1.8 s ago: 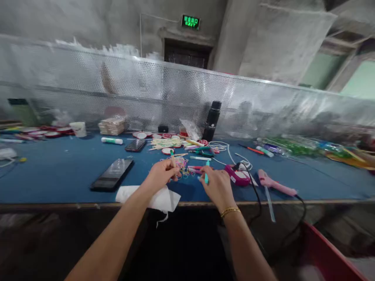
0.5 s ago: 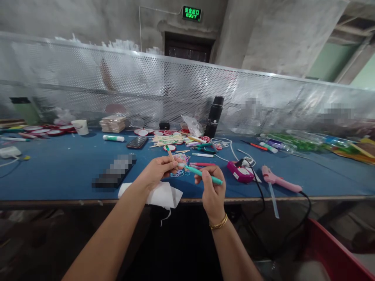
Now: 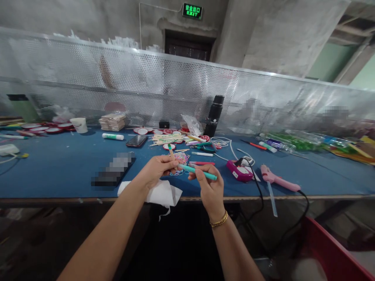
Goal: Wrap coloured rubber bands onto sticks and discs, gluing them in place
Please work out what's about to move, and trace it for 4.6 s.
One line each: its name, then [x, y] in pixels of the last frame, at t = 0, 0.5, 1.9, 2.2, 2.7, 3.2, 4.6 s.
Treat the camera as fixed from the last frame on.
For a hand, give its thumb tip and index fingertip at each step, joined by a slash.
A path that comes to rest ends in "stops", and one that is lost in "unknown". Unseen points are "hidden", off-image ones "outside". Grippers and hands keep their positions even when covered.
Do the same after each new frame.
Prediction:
teal marker pen: [197, 172] [209, 152] [201, 158] stops
pink marker pen: [209, 170] [209, 170] [192, 162] [192, 160] [229, 155] [202, 163] [194, 174]
green-tipped wooden stick: [172, 153] [171, 152] [166, 152] [166, 152] [169, 149] [175, 152] [180, 160]
left hand: [180, 163]/[180, 164] [180, 160]/[180, 159] [180, 158]/[178, 160] [179, 157]/[177, 159] [174, 151]/[175, 160] [181, 158]/[178, 165] [188, 171]/[181, 174]
right hand: [197, 170]/[196, 171] [211, 154]/[211, 151] [208, 158]/[202, 157] [197, 167]/[199, 156] [235, 155]/[227, 149] [190, 165]/[191, 160] [188, 170]/[189, 171]

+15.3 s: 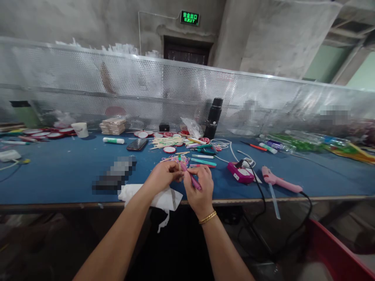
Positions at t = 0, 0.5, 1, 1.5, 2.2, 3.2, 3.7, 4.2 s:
pink marker pen: [193, 179] [194, 177] [196, 175] [197, 176] [196, 173] [195, 173] [196, 172] [198, 170]
right hand: [187, 172]/[187, 175] [188, 172]/[189, 174] [191, 171]/[189, 169] [193, 170]/[189, 164] stops

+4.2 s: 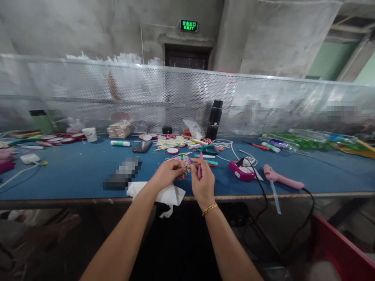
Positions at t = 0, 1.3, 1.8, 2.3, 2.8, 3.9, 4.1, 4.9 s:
pink marker pen: [200, 167] [204, 165] [199, 175] [198, 174] [198, 175] [199, 175] [199, 175] [196, 175]
right hand: [193, 165]/[191, 161] [197, 164]/[196, 160] [195, 170]/[193, 170] [193, 170]/[191, 171] [194, 170]/[191, 170] [195, 170]/[192, 170] [194, 170]/[192, 170] [191, 171]/[189, 171]

